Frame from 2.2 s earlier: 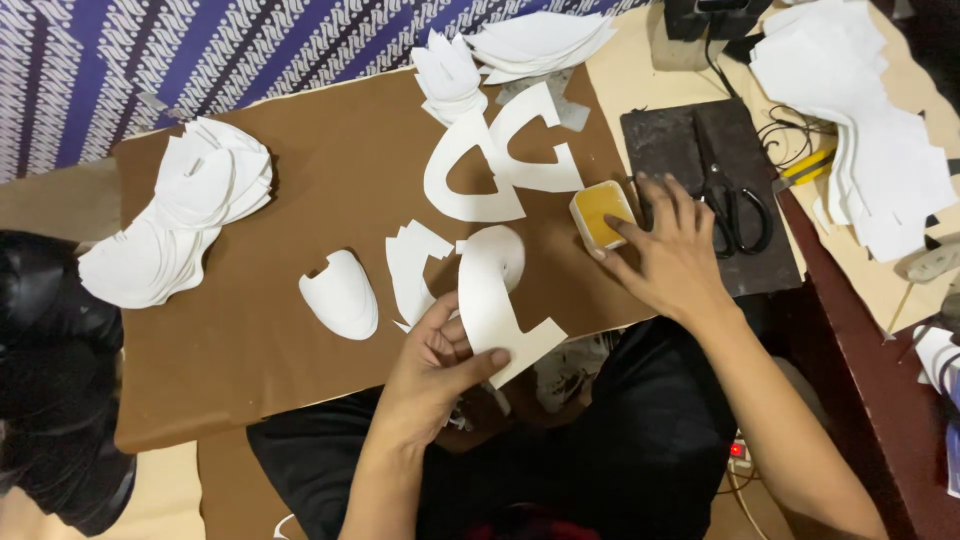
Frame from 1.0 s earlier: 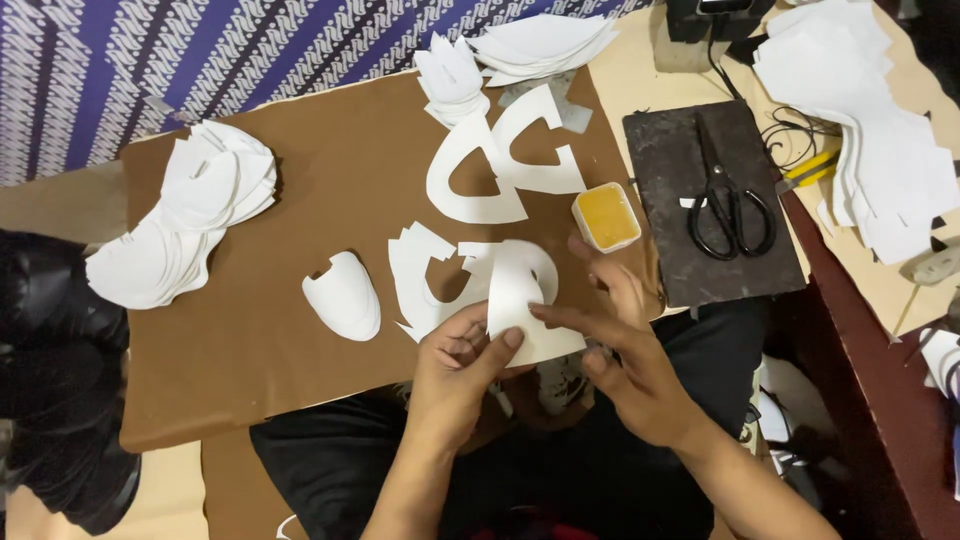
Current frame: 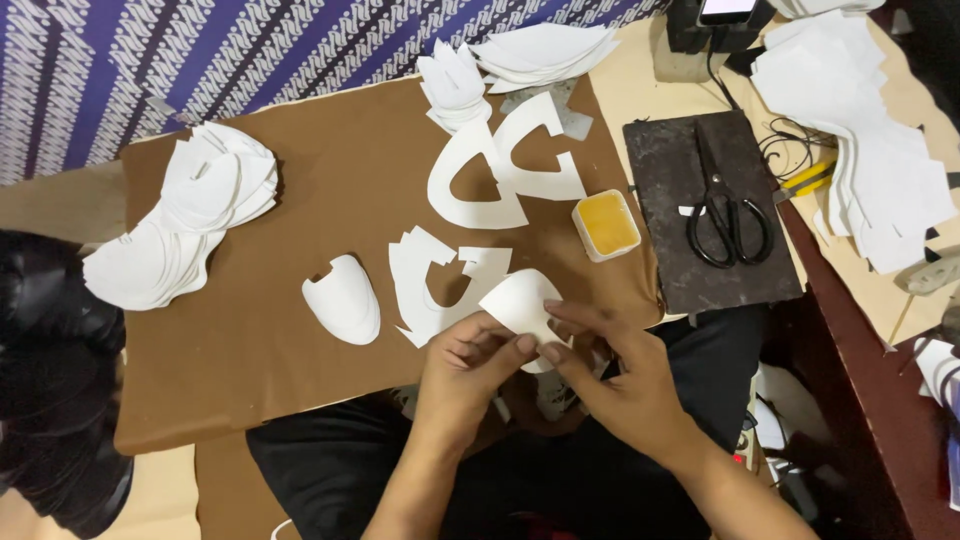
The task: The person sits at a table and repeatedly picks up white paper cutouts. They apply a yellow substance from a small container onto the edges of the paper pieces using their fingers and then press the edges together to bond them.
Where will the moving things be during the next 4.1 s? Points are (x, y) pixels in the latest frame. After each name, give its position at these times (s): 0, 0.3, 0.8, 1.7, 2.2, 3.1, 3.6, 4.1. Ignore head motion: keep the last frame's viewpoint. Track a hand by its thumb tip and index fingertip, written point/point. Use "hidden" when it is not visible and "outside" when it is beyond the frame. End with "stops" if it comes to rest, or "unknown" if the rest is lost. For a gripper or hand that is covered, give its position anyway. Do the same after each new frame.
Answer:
white U-shaped paper cutout: (521, 306) (526, 313) (532, 321) (571, 286) (497, 267) (405, 203) (399, 209) (396, 211)
left hand: (534, 342)/(532, 331) (529, 346)/(531, 343) (520, 344)/(520, 354) (504, 312)/(552, 353) (446, 242)/(433, 219) (394, 183)/(393, 162) (377, 192)/(376, 176) (394, 233)/(374, 202)
right hand: (549, 350)/(551, 308) (568, 366)/(540, 328) (586, 394)/(546, 358) (603, 285)/(669, 186) (537, 271)/(614, 216) (447, 245)/(492, 188) (446, 247)/(481, 197) (486, 268)/(522, 218)

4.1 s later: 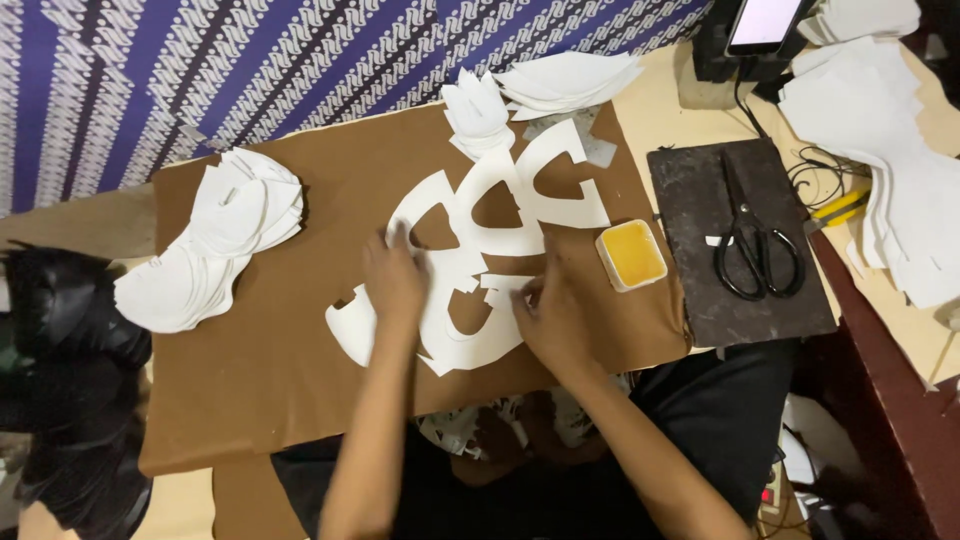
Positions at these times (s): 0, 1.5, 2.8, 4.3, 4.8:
white U-shaped paper cutout: (459, 339) (479, 369) (555, 415) (589, 440) (579, 445)
left hand: (418, 257)/(399, 227) (446, 321)/(421, 321) (525, 373)/(519, 351) (549, 393)/(554, 382) (541, 390)/(550, 381)
right hand: (511, 297)/(549, 247) (628, 285)/(641, 262) (653, 298)/(686, 280) (614, 437)/(576, 381) (616, 459)/(568, 404)

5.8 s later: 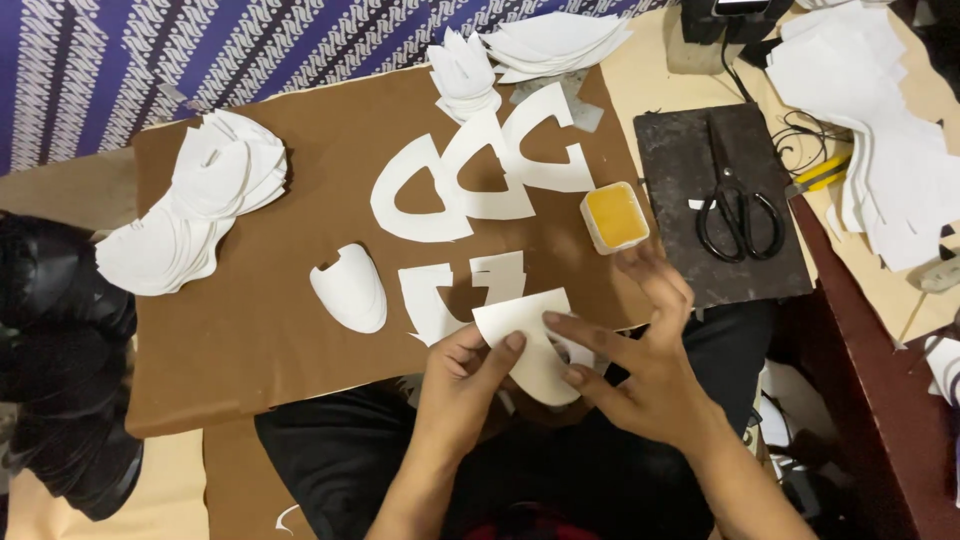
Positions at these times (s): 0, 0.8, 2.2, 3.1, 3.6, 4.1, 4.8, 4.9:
white U-shaped paper cutout: (530, 343) (522, 347) (514, 330) (521, 337) (503, 292) (486, 275) (534, 307) (537, 316)
left hand: (519, 337)/(531, 322) (507, 321)/(527, 313) (513, 346)/(519, 318) (511, 324)/(521, 302) (501, 307)/(489, 285) (489, 293)/(482, 265) (534, 321)/(537, 288) (538, 326)/(540, 289)
right hand: (569, 361)/(553, 324) (557, 378)/(546, 344) (564, 396)/(546, 335) (572, 410)/(545, 361) (607, 252)/(623, 223) (622, 257)/(636, 249) (610, 356)/(556, 305) (593, 359)/(548, 306)

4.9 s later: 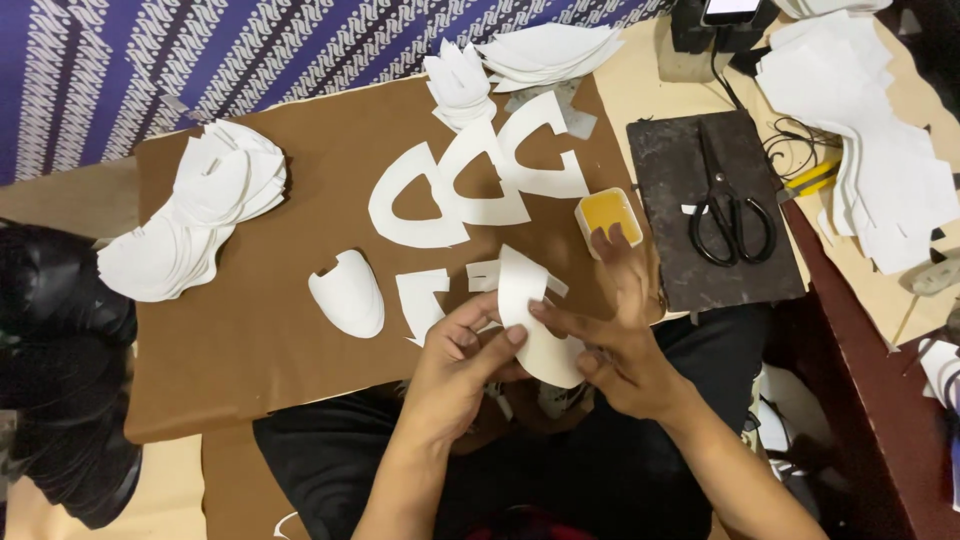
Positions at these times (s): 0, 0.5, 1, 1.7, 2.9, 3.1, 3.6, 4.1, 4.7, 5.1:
white U-shaped paper cutout: (528, 318) (533, 313) (523, 318) (529, 328) (517, 326) (518, 324) (518, 322) (519, 336) (485, 314) (481, 304)
left hand: (529, 328)/(531, 292) (522, 325)/(534, 287) (507, 309)/(517, 275) (517, 329)/(528, 308) (512, 333)/(522, 314) (525, 346)/(533, 324) (528, 347)/(536, 318) (521, 343)/(530, 316) (474, 311)/(478, 295) (482, 319)/(478, 298)
right hand: (581, 359)/(538, 307) (597, 363)/(539, 321) (562, 367)/(559, 320) (541, 373)/(528, 312) (546, 394)/(534, 336) (550, 396)/(539, 339) (552, 393)/(539, 322) (552, 441)/(535, 330) (602, 259)/(616, 224) (599, 254)/(607, 233)

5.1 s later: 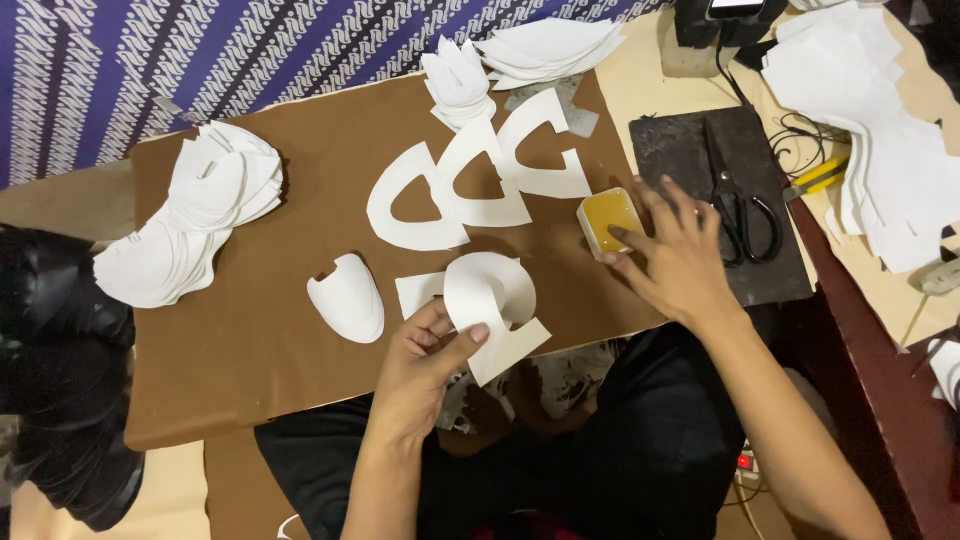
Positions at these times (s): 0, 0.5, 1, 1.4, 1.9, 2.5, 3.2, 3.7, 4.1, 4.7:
white U-shaped paper cutout: (483, 310) (502, 312) (517, 320) (516, 322) (535, 318) (535, 321) (545, 328) (542, 332) (537, 379) (528, 322)
left hand: (484, 326)/(480, 304) (508, 340)/(500, 302) (523, 349)/(527, 312) (517, 339)/(526, 301) (494, 318)/(519, 301) (522, 347)/(533, 345) (528, 349)/(544, 333) (523, 348)/(540, 334) (509, 376)/(499, 391) (418, 294)/(431, 346)
right hand: (603, 257)/(611, 235) (624, 280)/(653, 275) (616, 374)/(540, 329) (615, 390)/(542, 348) (573, 359)/(574, 315) (574, 390)/(549, 352) (593, 388)/(554, 367) (597, 422)/(558, 399) (579, 361)/(575, 261) (562, 320)/(596, 228)

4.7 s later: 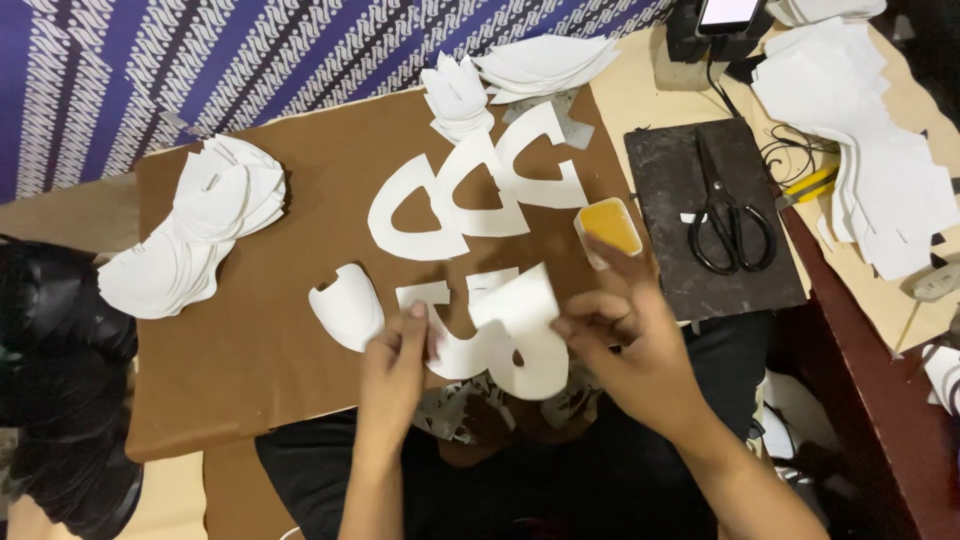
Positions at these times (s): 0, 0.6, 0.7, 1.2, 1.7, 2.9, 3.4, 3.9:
white U-shaped paper cutout: (526, 330) (529, 271) (533, 251) (604, 139) (577, 171) (565, 175) stops
white U-shaped paper cutout: (453, 353) (453, 353) (453, 353) (453, 353) (453, 353) (460, 336) (460, 321) (473, 342)
left hand: (418, 304)/(431, 356) (479, 263)/(469, 252) (485, 232)/(466, 216) (581, 106)/(573, 85) (559, 156)/(551, 142) (512, 335)/(491, 313) (490, 327)/(481, 305) (444, 299)/(410, 284)
right hand: (559, 328)/(591, 238) (596, 263)/(648, 213) (594, 253)/(644, 210) (649, 162)/(703, 141) (655, 196)/(709, 165) (604, 268)/(611, 244) (614, 290)/(625, 255) (601, 292)/(624, 268)

